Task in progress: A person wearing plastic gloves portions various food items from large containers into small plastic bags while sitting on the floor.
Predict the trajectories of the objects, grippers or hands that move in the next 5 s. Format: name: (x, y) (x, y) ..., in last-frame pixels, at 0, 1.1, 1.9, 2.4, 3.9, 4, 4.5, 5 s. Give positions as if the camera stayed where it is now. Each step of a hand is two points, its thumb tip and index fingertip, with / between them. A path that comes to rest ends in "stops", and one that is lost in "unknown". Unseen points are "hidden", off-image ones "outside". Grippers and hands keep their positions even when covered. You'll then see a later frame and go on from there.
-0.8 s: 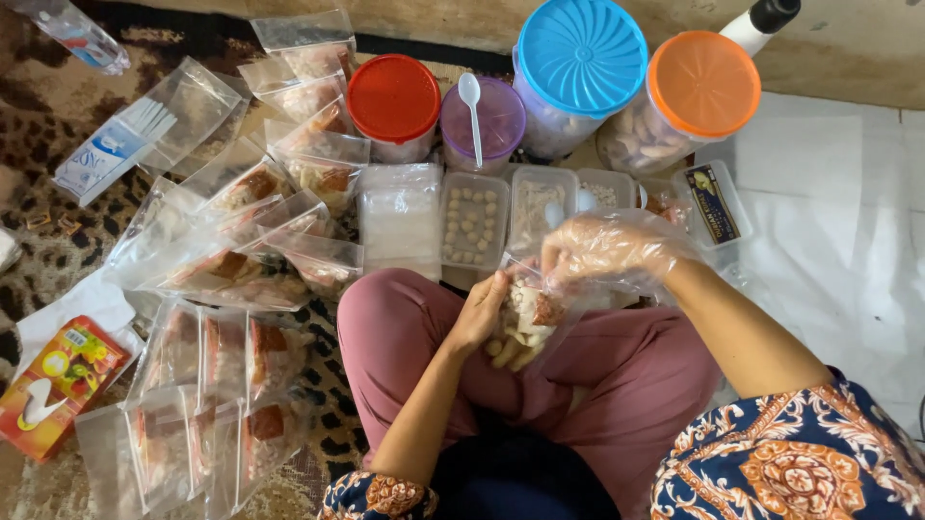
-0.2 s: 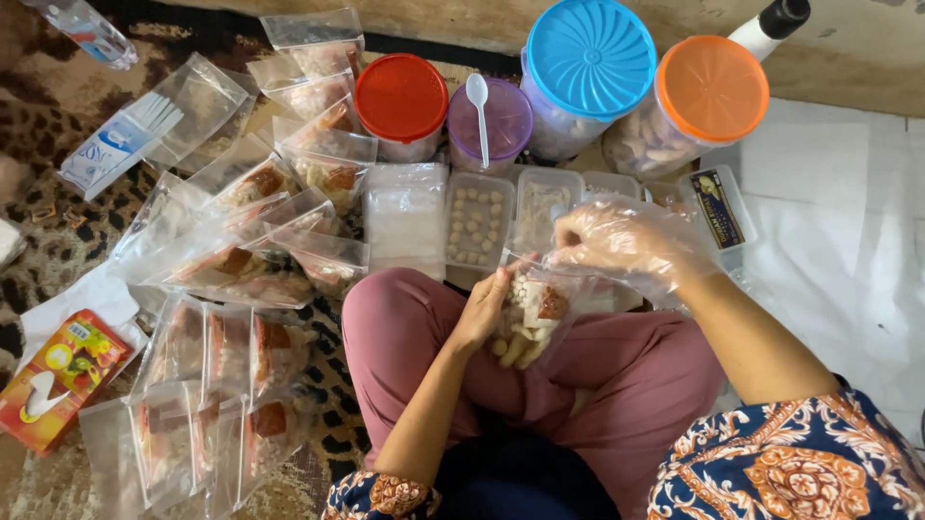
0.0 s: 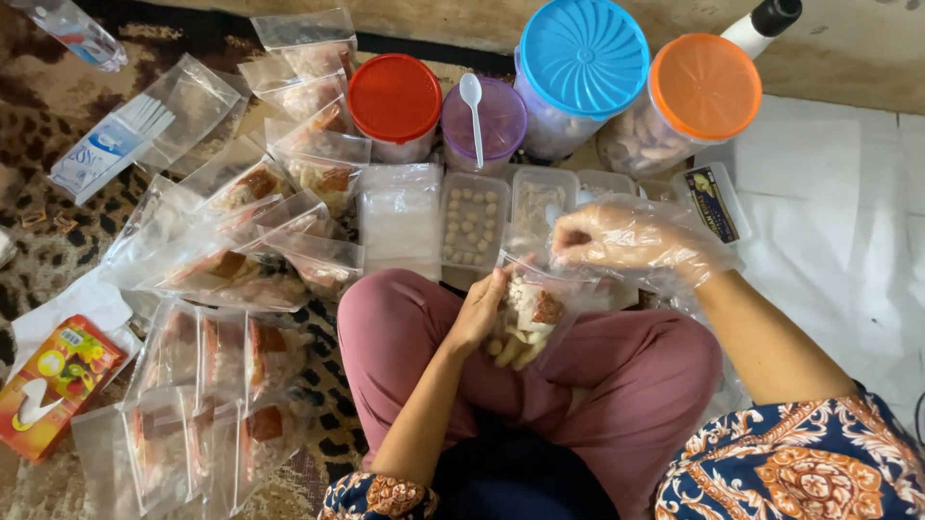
clear zip bag of snacks with red seasoning sachet: (529, 318) (524, 317) (527, 318) (547, 343) (550, 380) stops
left hand: (505, 264)/(533, 256) (504, 269)/(529, 260) (545, 303)/(535, 284) (562, 308)/(563, 284) (566, 336)/(565, 318) (566, 337)/(565, 318) (542, 305)/(562, 309) (540, 309)/(563, 314)
right hand: (562, 257)/(565, 257) (540, 288)/(554, 279) (532, 272)/(554, 277) (558, 270)/(570, 290) (625, 324)/(628, 272) (594, 329)/(590, 294) (571, 308)/(572, 311) (603, 332)/(611, 320)

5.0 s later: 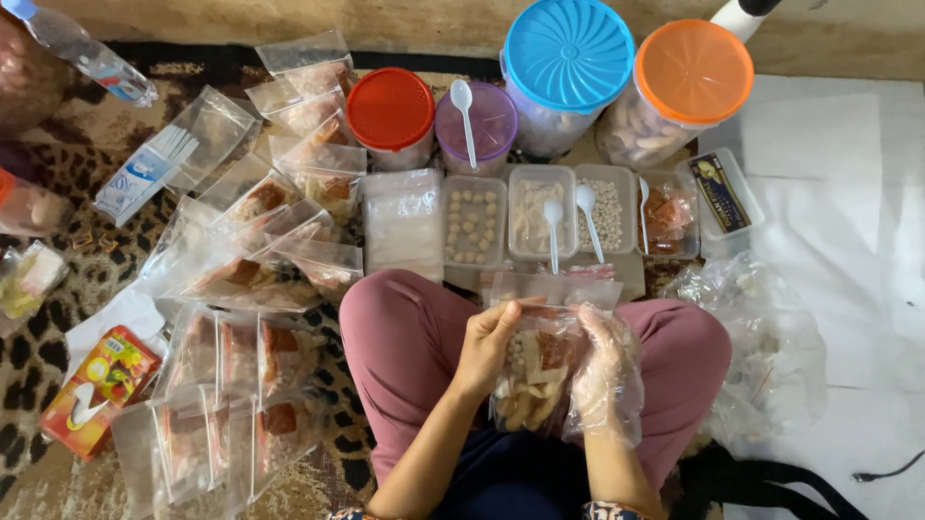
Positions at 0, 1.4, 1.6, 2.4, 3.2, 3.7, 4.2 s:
clear zip bag of snacks with red seasoning sachet: (541, 365) (534, 362) (531, 361) (537, 354) (538, 357) (531, 344) (536, 327)
left hand: (521, 296)/(546, 301) (507, 300)/(508, 310) (507, 301)/(505, 314) (538, 314)/(537, 311) (531, 308)/(526, 318) (523, 286)/(520, 299) (504, 266)/(503, 279)
right hand: (588, 318)/(597, 306) (546, 305)/(554, 313) (545, 304)/(555, 314) (554, 312)/(562, 321) (556, 322)/(562, 293) (556, 310)/(560, 307) (587, 272)/(592, 289)

